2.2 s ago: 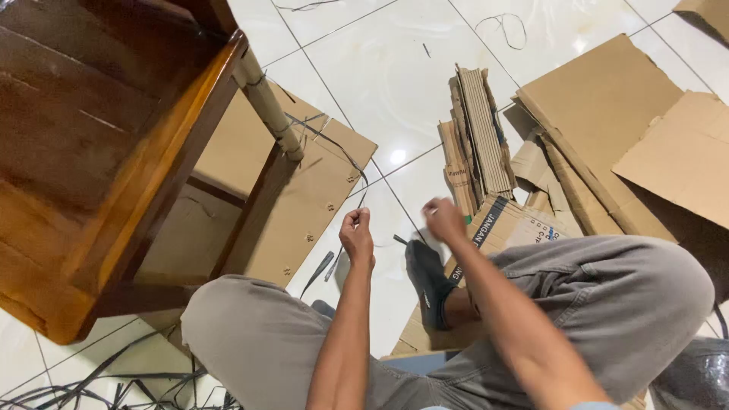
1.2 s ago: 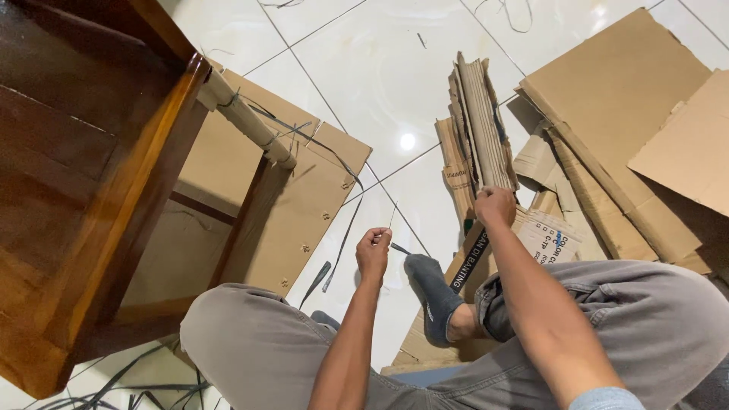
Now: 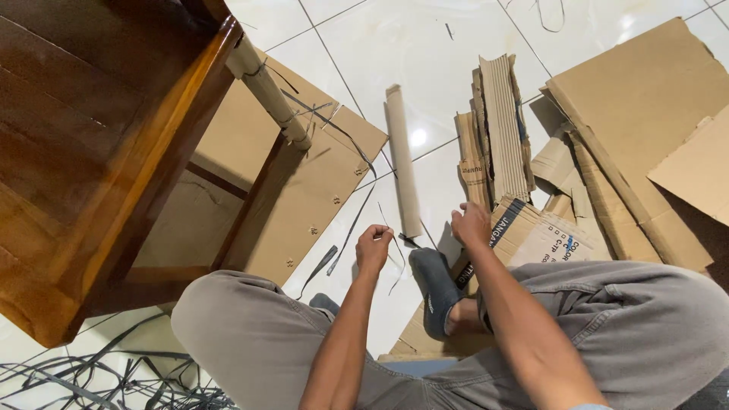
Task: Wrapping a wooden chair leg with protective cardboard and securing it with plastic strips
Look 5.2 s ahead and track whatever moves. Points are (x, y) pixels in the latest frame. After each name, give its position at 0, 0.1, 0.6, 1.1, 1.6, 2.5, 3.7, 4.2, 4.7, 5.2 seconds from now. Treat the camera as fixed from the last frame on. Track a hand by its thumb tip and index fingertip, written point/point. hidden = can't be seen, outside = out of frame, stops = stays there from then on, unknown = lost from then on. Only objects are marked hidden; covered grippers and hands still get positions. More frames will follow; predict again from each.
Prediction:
curled brown cardboard strip: (472, 163) (474, 161) (453, 143) (389, 173) (299, 267) (254, 261) (236, 214) (239, 210) (251, 209) (255, 204)
thin dark plastic strip: (394, 240) (396, 243) (397, 254) (391, 303) stops
left hand: (391, 232)/(389, 232) (391, 234)/(390, 233) (390, 240)/(388, 239) (384, 231)/(379, 219) (334, 218)/(323, 221) (280, 235)/(293, 235) (272, 248)/(247, 233) (272, 229)/(258, 242) (277, 235)/(268, 240) (273, 237)/(264, 247)
right hand: (453, 212)/(460, 208) (455, 212)/(459, 208) (457, 197)/(457, 186) (421, 199)/(418, 182) (383, 235)/(371, 227) (330, 192)/(317, 186) (291, 179)/(268, 177) (287, 180)/(274, 173) (291, 188)/(271, 180) (282, 190)/(264, 173)

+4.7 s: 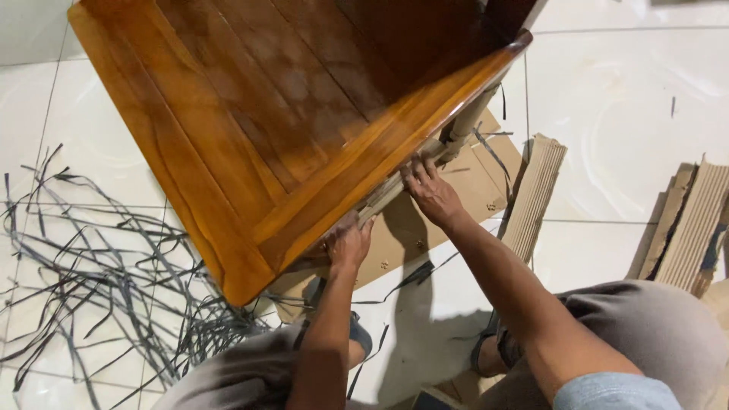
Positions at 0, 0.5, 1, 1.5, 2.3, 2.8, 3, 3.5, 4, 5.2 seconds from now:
flat corrugated cardboard strip: (527, 208) (527, 208) (518, 189) (597, 211) (592, 214) stops
curled brown cardboard strip: (385, 194) (382, 190) (384, 190) (386, 196) (371, 202) (371, 202) (371, 202) (371, 202) (392, 198) (391, 199)
thin dark plastic strip: (465, 338) (465, 338) (465, 338) (465, 338) (472, 305) (465, 282) (459, 262) (459, 247) (495, 223) (454, 152)
left hand: (373, 219)/(359, 218) (371, 219)/(357, 224) (370, 219)/(356, 216) (383, 225)/(365, 202) (406, 258)/(409, 253) (423, 255)/(426, 249) (444, 248)/(443, 243) (430, 224)/(428, 225) (428, 193)/(431, 177) (429, 171)/(417, 169)
right hand: (414, 184)/(401, 169) (401, 180)/(393, 157) (489, 218)/(491, 204) (537, 229)/(557, 218) (480, 308)/(475, 297) (461, 284)/(462, 276) (459, 250)/(457, 248) (456, 244)/(458, 248) (481, 222)/(484, 230) (439, 161)/(435, 170)

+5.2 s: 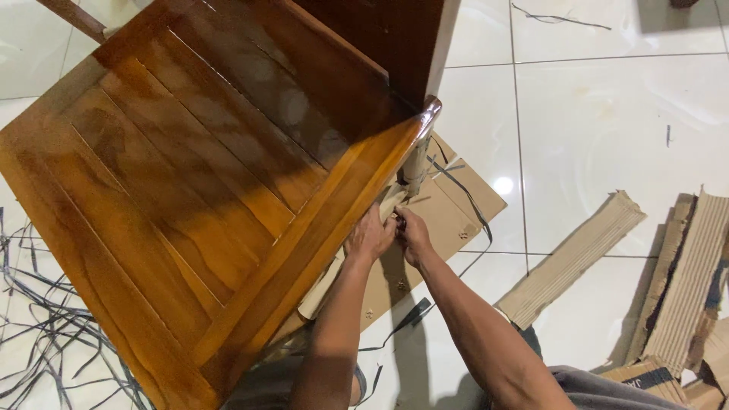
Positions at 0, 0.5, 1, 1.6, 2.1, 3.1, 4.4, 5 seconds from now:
curled brown cardboard strip: (347, 251) (345, 252) (345, 253) (344, 256) (342, 256) (339, 259) stops
thin dark plastic strip: (398, 214) (387, 207) (385, 207) (385, 209) (391, 211) (379, 213) (386, 212) (389, 209)
left hand: (388, 217)/(378, 212) (378, 191)/(365, 187) (371, 201)/(367, 192) (381, 211)/(374, 206) (376, 217)/(375, 202) (381, 215)/(389, 207) (371, 217)/(372, 210) (384, 214)/(380, 208)

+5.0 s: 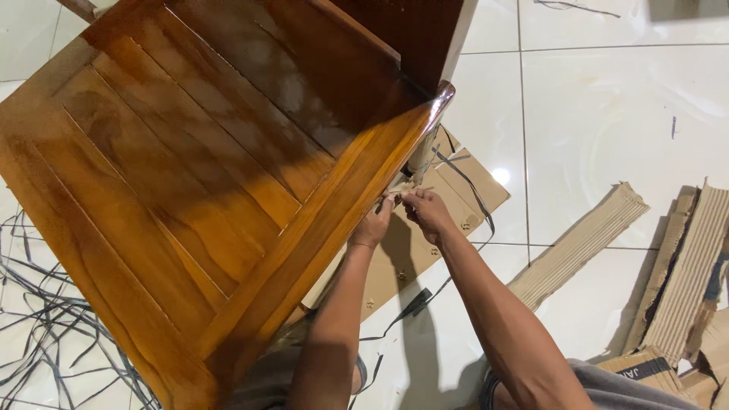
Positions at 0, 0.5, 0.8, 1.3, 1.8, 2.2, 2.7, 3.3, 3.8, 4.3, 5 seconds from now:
left hand: (390, 201)/(386, 195) (374, 198)/(375, 185) (375, 194)/(377, 182) (376, 193)/(378, 180) (375, 196)/(378, 185) (380, 198)/(379, 187) (384, 218)/(381, 195) (370, 216)/(374, 193) (372, 206)/(378, 196) (370, 206)/(365, 191) (373, 205)/(375, 194)
right hand: (400, 195)/(404, 200) (397, 200)/(402, 203) (395, 202)/(399, 205) (399, 208)/(401, 210) (395, 195)/(394, 193) (384, 197)/(386, 197) (389, 193)/(390, 198) (390, 193)/(391, 191) (390, 195)/(393, 191) (390, 198)/(389, 195) (390, 197)/(389, 201)

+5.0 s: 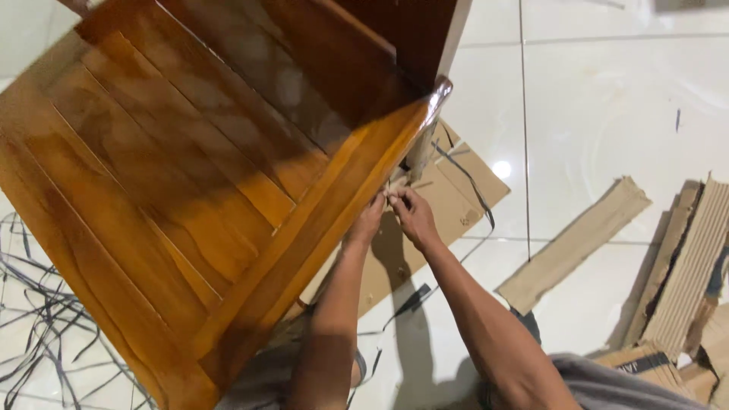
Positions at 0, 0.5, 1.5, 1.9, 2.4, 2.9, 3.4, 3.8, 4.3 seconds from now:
thin dark plastic strip: (386, 192) (386, 194) (390, 196) (392, 198) (376, 214) stops
left hand: (374, 206)/(376, 194) (391, 200)/(380, 191) (376, 194)/(376, 183) (382, 191)/(373, 185) (371, 191)/(371, 190) (362, 277)/(368, 267) (329, 330)/(332, 324) (331, 333)/(331, 329) (315, 351)/(318, 345)
right hand: (392, 198)/(390, 201) (391, 198)/(391, 204) (397, 210)/(396, 213) (399, 222)/(402, 230) (405, 271)/(407, 273) (412, 297)/(414, 296) (354, 321)/(358, 317) (341, 336)/(342, 330) (334, 341)/(335, 334)

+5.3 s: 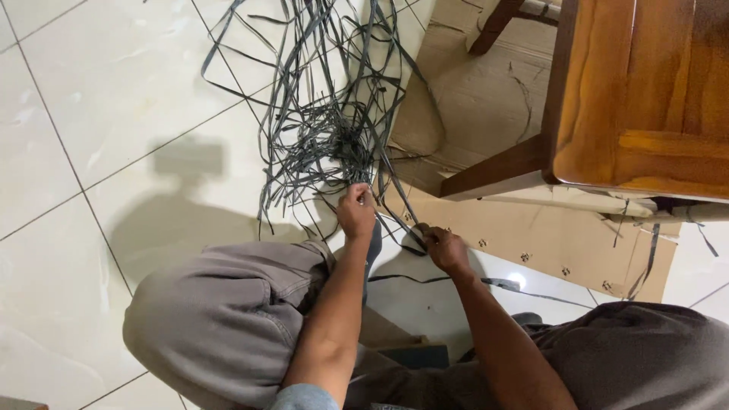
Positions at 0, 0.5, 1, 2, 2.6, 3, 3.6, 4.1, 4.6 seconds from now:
curled brown cardboard strip: (569, 198) (569, 198) (569, 198) (569, 198) (544, 205) (534, 214) (566, 219) (566, 223) (561, 212)
thin dark plastic strip: (410, 231) (436, 251) (478, 278) (530, 286) (546, 264) (564, 232) (572, 224) (573, 225) (572, 234)
left hand: (369, 193)/(367, 189) (432, 245)/(429, 234) (443, 288)/(440, 289) (552, 230)/(572, 218) (560, 219)/(573, 205) (555, 222)/(560, 213) (550, 212)/(563, 200) (560, 210)/(570, 199) (564, 207)/(571, 200)
right hand: (427, 242)/(426, 236) (439, 224)/(431, 229) (507, 240)/(490, 239) (532, 288)/(527, 289) (547, 270)/(540, 270) (569, 232)/(563, 229) (595, 224)/(590, 230) (590, 227)/(586, 231) (576, 246)/(572, 244)

